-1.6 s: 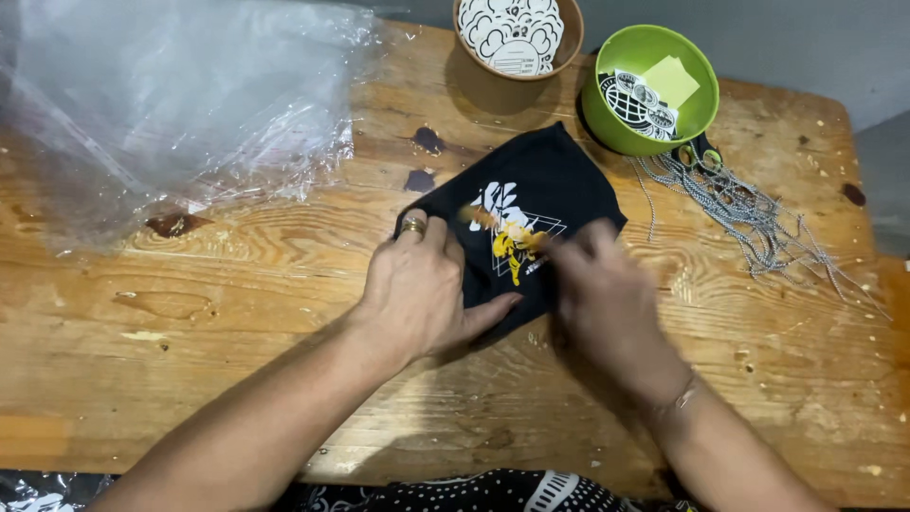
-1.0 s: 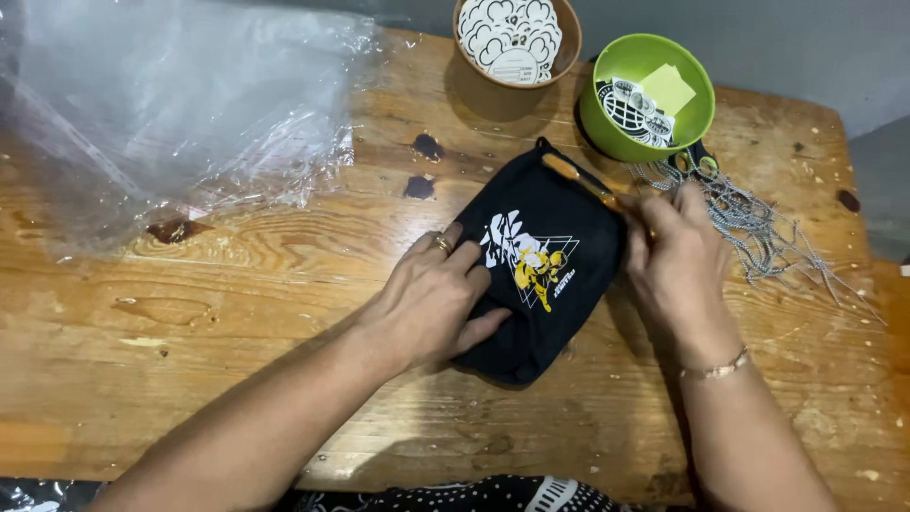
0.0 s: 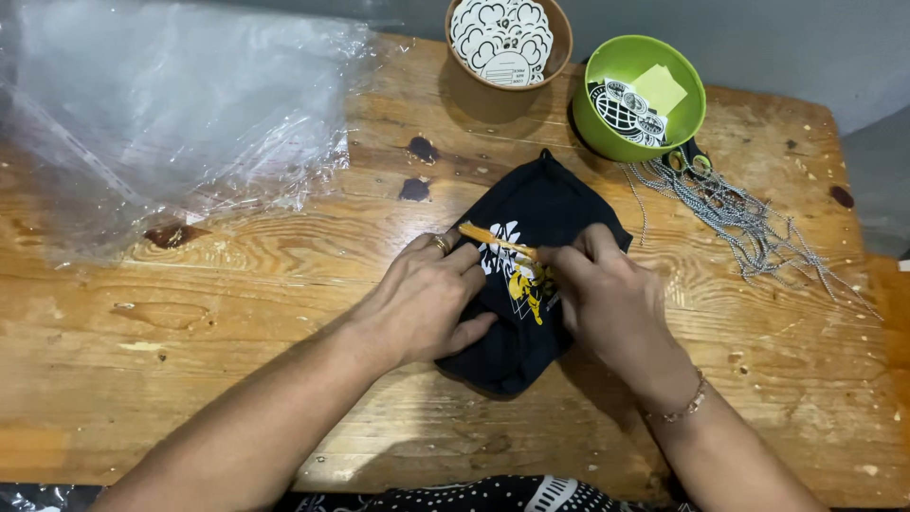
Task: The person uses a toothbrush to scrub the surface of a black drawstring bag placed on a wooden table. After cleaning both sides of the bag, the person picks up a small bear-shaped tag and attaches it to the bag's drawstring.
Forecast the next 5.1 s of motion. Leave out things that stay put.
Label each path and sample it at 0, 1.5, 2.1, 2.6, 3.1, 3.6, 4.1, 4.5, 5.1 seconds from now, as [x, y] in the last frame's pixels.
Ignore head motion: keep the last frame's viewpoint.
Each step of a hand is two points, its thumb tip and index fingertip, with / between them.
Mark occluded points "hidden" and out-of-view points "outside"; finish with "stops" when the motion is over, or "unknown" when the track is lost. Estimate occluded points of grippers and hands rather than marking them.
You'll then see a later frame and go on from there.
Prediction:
black printed fabric bag: [523, 273] [506, 275] [482, 234] [465, 236] [461, 237] [462, 240] [462, 241] [474, 252] [475, 255]
orange toothbrush: [526, 252] [626, 210] [570, 248] [551, 272] [586, 267] [620, 225] [587, 289] [550, 284] [566, 239]
left hand: [490, 317]/[471, 288] [459, 301]/[442, 278] [472, 316]/[448, 231] [442, 261]/[445, 217] [492, 281]/[468, 209] [490, 287]/[476, 215] [492, 290]/[476, 217] [500, 320]/[462, 184] [507, 318]/[469, 187]
right hand: [559, 269]/[536, 259] [664, 231]/[663, 224] [575, 265]/[590, 235] [581, 296]/[566, 279] [604, 276]/[601, 280] [637, 239]/[638, 242] [608, 291]/[609, 299] [562, 291]/[588, 294] [575, 242]/[604, 248]

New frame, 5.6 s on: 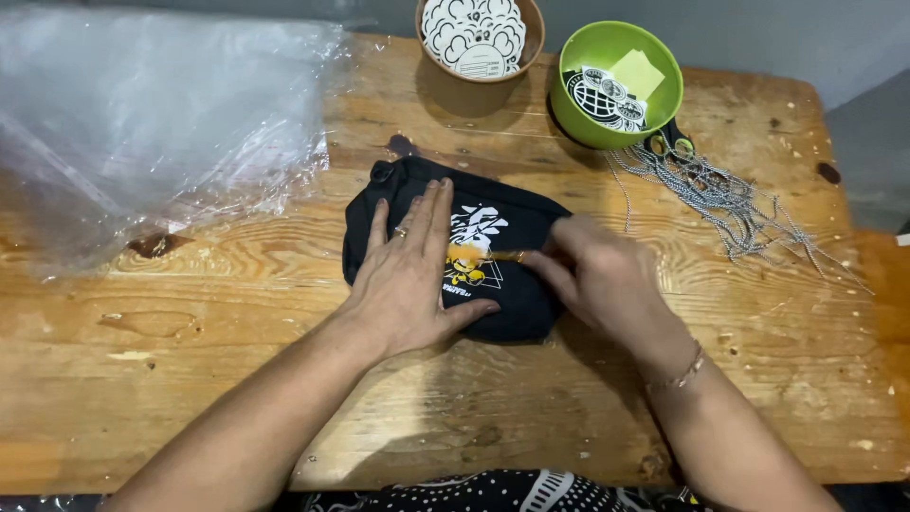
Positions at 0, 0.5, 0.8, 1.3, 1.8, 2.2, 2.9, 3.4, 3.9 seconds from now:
orange toothbrush: [518, 256] [593, 237] [577, 284] [613, 239] [592, 269] [591, 280] [538, 270] [563, 206] [542, 211]
left hand: [499, 308]/[447, 186] [497, 304]/[451, 197] [495, 303]/[453, 199] [494, 302]/[456, 210] [495, 302]/[460, 215] [495, 301]/[459, 216] [500, 301]/[448, 197] [505, 310]/[443, 188] [506, 314]/[438, 181]
right hand: [524, 258]/[557, 260] [612, 246]/[626, 248] [600, 285]/[608, 283] [637, 243]/[645, 243] [617, 275]/[622, 267] [617, 281]/[622, 278] [553, 273]/[579, 278] [581, 213]/[604, 214] [558, 220]/[582, 226]

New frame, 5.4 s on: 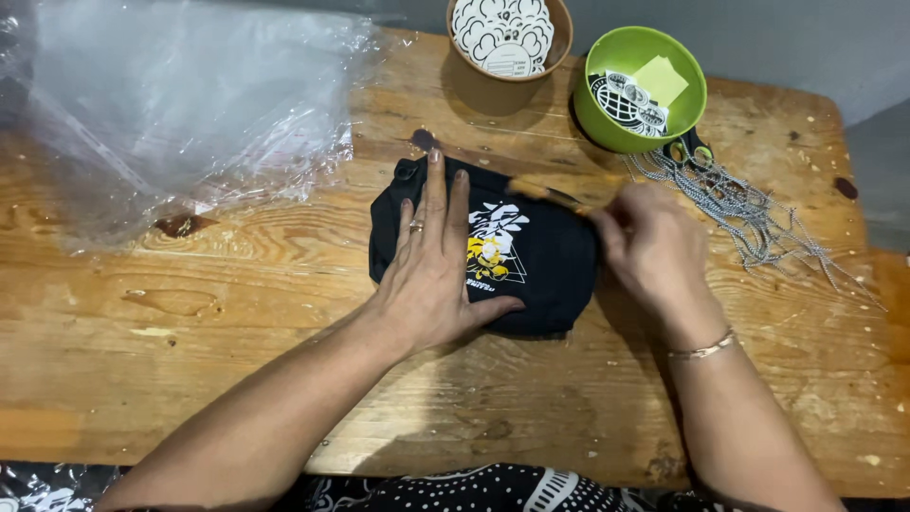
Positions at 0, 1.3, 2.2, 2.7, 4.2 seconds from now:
orange toothbrush: [576, 205] [509, 195] [559, 194] [521, 185] [584, 275]
right hand: [595, 214]/[613, 221] [507, 195]/[528, 192] [585, 208]/[588, 200] [531, 191]/[550, 184] [613, 283]/[620, 281]

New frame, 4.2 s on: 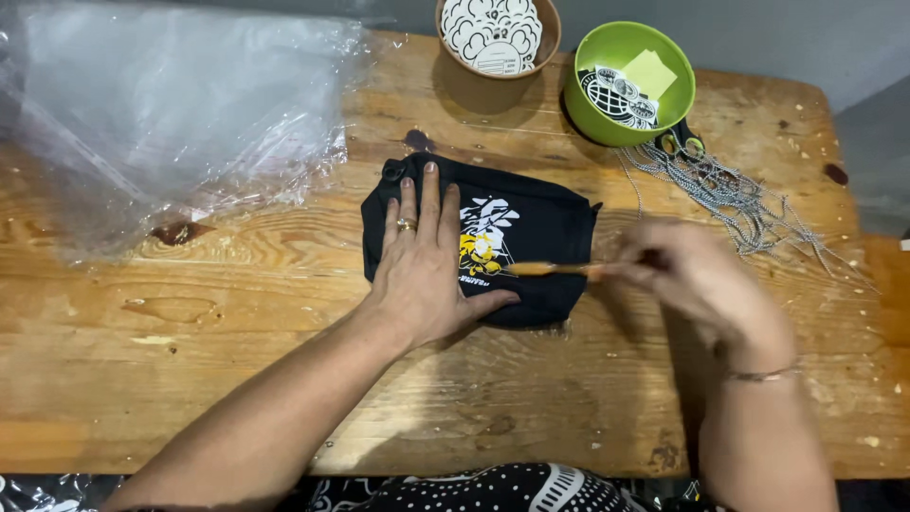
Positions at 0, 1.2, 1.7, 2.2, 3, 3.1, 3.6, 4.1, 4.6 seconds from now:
orange toothbrush: [580, 269] [589, 272] [595, 257] [612, 216] [584, 266] [603, 231] [622, 203] [603, 220] [579, 206]
left hand: [518, 301]/[451, 187] [516, 295]/[451, 190] [516, 293]/[452, 190] [515, 292]/[451, 189] [512, 290]/[449, 189] [512, 290]/[458, 198] [515, 276]/[449, 218] [548, 266]/[497, 196] [548, 268]/[488, 192]
right hand: [609, 276]/[616, 274] [617, 279]/[623, 283] [622, 267]/[634, 270] [629, 225]/[642, 232] [607, 270]/[616, 274] [630, 242]/[629, 245] [638, 216]/[648, 229] [630, 233]/[639, 231] [608, 223]/[613, 219]

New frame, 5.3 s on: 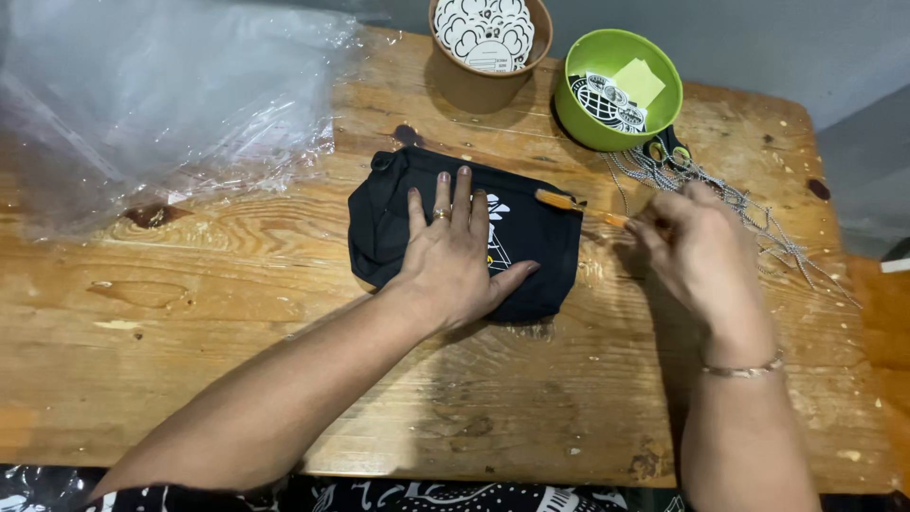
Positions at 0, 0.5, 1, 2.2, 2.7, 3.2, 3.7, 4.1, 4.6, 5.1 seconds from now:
black printed fabric bag: [465, 236] [464, 235] [467, 239] [486, 246] [486, 244] [470, 241] [472, 243] [471, 245] [472, 242] [426, 202]
orange toothbrush: [603, 216] [600, 211] [592, 216] [534, 187] [573, 170] [624, 184] [637, 207] [644, 214] [609, 195] [513, 288]
left hand: [535, 264]/[479, 192] [540, 271]/[470, 195] [514, 222]/[455, 201] [463, 322]/[430, 267] [472, 322]/[428, 275] [492, 310]/[419, 249] [485, 310]/[451, 218] [484, 311]/[454, 219] [479, 308]/[450, 214] [433, 238]/[394, 186]
right hand: [635, 224]/[648, 232] [630, 222]/[645, 228] [620, 231]/[632, 227] [570, 226]/[539, 199] [608, 200]/[586, 187] [659, 204]/[655, 188] [666, 226]/[661, 214] [679, 232]/[675, 218] [649, 218]/[639, 216] [548, 285]/[540, 277]

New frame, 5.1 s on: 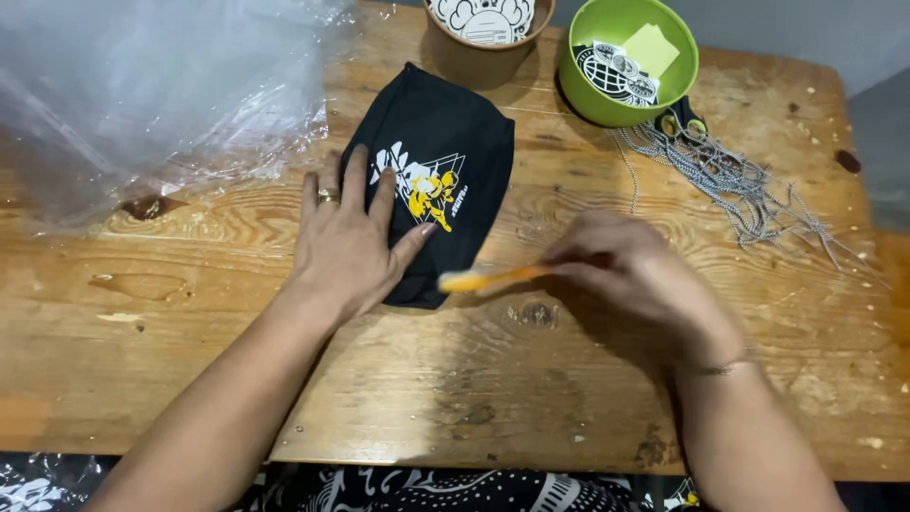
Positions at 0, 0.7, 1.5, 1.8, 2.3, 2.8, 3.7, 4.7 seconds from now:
black printed fabric bag: [422, 186] [424, 190] [447, 217] [441, 232] [452, 246] [486, 278] [487, 280] [474, 264]
orange toothbrush: [512, 274] [578, 171] [581, 156] [529, 210] [505, 220] [478, 234] [592, 209] [562, 219]
left hand: [430, 223]/[390, 170] [432, 238]/[396, 171] [440, 271]/[435, 196] [470, 252]/[454, 207] [476, 283]/[469, 238] [503, 308]/[506, 284] [495, 310]/[482, 299] [487, 304]/[466, 278]
right hand: [548, 271]/[539, 263] [608, 190]/[604, 180] [615, 184]/[609, 168] [565, 219]/[554, 209] [547, 233]/[533, 221] [513, 241]/[500, 235] [643, 224]/[638, 217] [609, 231]/[590, 231]

